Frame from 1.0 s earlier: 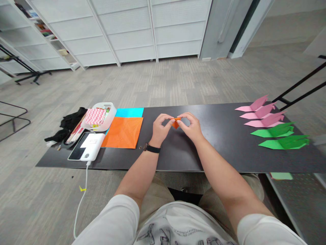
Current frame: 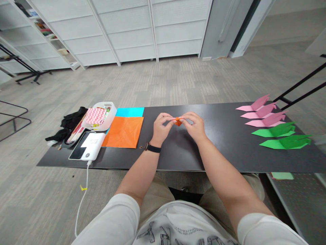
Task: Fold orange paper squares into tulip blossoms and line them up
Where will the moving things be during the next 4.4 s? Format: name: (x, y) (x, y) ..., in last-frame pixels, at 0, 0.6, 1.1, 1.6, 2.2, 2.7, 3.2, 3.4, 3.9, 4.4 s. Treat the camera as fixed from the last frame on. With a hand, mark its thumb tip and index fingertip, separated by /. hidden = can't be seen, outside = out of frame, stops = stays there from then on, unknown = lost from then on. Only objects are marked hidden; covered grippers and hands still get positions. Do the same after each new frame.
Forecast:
orange folded origami figure: (178, 122) (176, 111) (178, 112) (180, 119) (177, 127) (175, 125) (178, 124) (178, 124) (177, 127) (177, 127)
left hand: (176, 120)/(175, 120) (173, 119)/(173, 117) (173, 119)/(169, 116) (169, 117)/(171, 113) (174, 126)/(173, 127) (172, 127)/(170, 128) (169, 126)/(175, 127) (160, 120)/(163, 116) (173, 125)/(171, 118) (175, 125)/(174, 124)

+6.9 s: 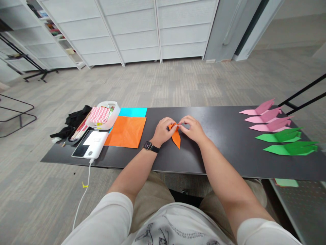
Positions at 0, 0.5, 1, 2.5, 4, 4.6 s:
orange folded origami figure: (176, 133) (176, 132) (176, 133) (179, 129) (182, 126) (227, 109)
left hand: (176, 125)/(175, 126) (176, 125)/(175, 127) (177, 126)/(176, 127) (175, 126)/(175, 123) (174, 128)/(172, 123) (170, 125)/(168, 120)
right hand: (180, 125)/(179, 126) (180, 126)/(179, 126) (178, 126)/(178, 128) (181, 126)/(181, 126) (186, 125)/(186, 124) (231, 112)/(229, 113)

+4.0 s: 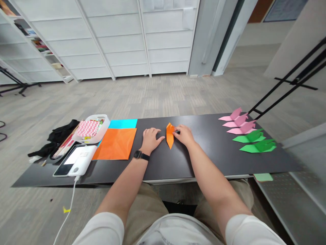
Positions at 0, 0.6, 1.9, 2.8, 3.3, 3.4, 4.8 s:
orange folded origami figure: (170, 134) (208, 117) (218, 116) (215, 117) (215, 117) (215, 117) (218, 117)
right hand: (174, 133)/(174, 132) (210, 119)/(209, 120) (220, 120)/(219, 119) (216, 120)/(216, 121) (217, 120)/(217, 120) (217, 120)/(217, 120) (224, 123)/(221, 120)

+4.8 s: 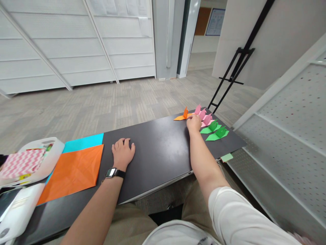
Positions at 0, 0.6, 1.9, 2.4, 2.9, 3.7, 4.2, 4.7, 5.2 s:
orange paper square: (74, 171) (74, 171) (74, 171) (74, 171) (76, 171) (122, 141) (150, 148) stops
left hand: (132, 145)/(129, 140) (132, 145)/(130, 140) (130, 145)/(129, 140) (95, 157)/(92, 152) (87, 184)/(77, 174) (113, 156)/(113, 151) (150, 154)/(151, 154) (151, 148)/(148, 139) (150, 149)/(147, 137)
right hand: (190, 120)/(188, 117) (181, 123)/(179, 122) (155, 129)/(155, 126) (157, 127)/(156, 125) (157, 127)/(156, 125) (160, 125)/(160, 122) (173, 119)/(173, 118) (157, 130)/(153, 128) (150, 139)/(145, 136)

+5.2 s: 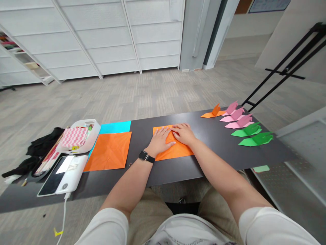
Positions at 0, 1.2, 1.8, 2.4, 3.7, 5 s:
orange paper square: (172, 142) (173, 141) (173, 143) (173, 142) (169, 139) (170, 132)
left hand: (174, 143)/(171, 130) (171, 139)/(173, 130) (177, 179)/(185, 164) (174, 164)/(176, 148) (165, 149)/(168, 140) (158, 141)/(157, 141)
right hand: (174, 133)/(169, 130) (178, 133)/(176, 128) (178, 133)/(175, 128) (179, 131)/(176, 127) (190, 136)/(181, 131) (185, 133)/(184, 134)

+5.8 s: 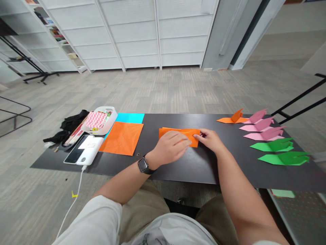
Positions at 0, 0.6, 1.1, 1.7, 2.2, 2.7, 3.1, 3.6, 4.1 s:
left hand: (184, 147)/(189, 145) (181, 146)/(184, 135) (181, 146)/(182, 134) (181, 146)/(182, 135) (178, 142)/(182, 135) (180, 143)/(182, 135) stops
right hand: (193, 135)/(195, 136) (194, 137)/(192, 136) (194, 137)/(192, 136) (194, 138)/(191, 133) (194, 137)/(191, 133) (196, 135)/(195, 129) (198, 134)/(196, 126) (182, 143)/(182, 138) (192, 146)/(191, 134)

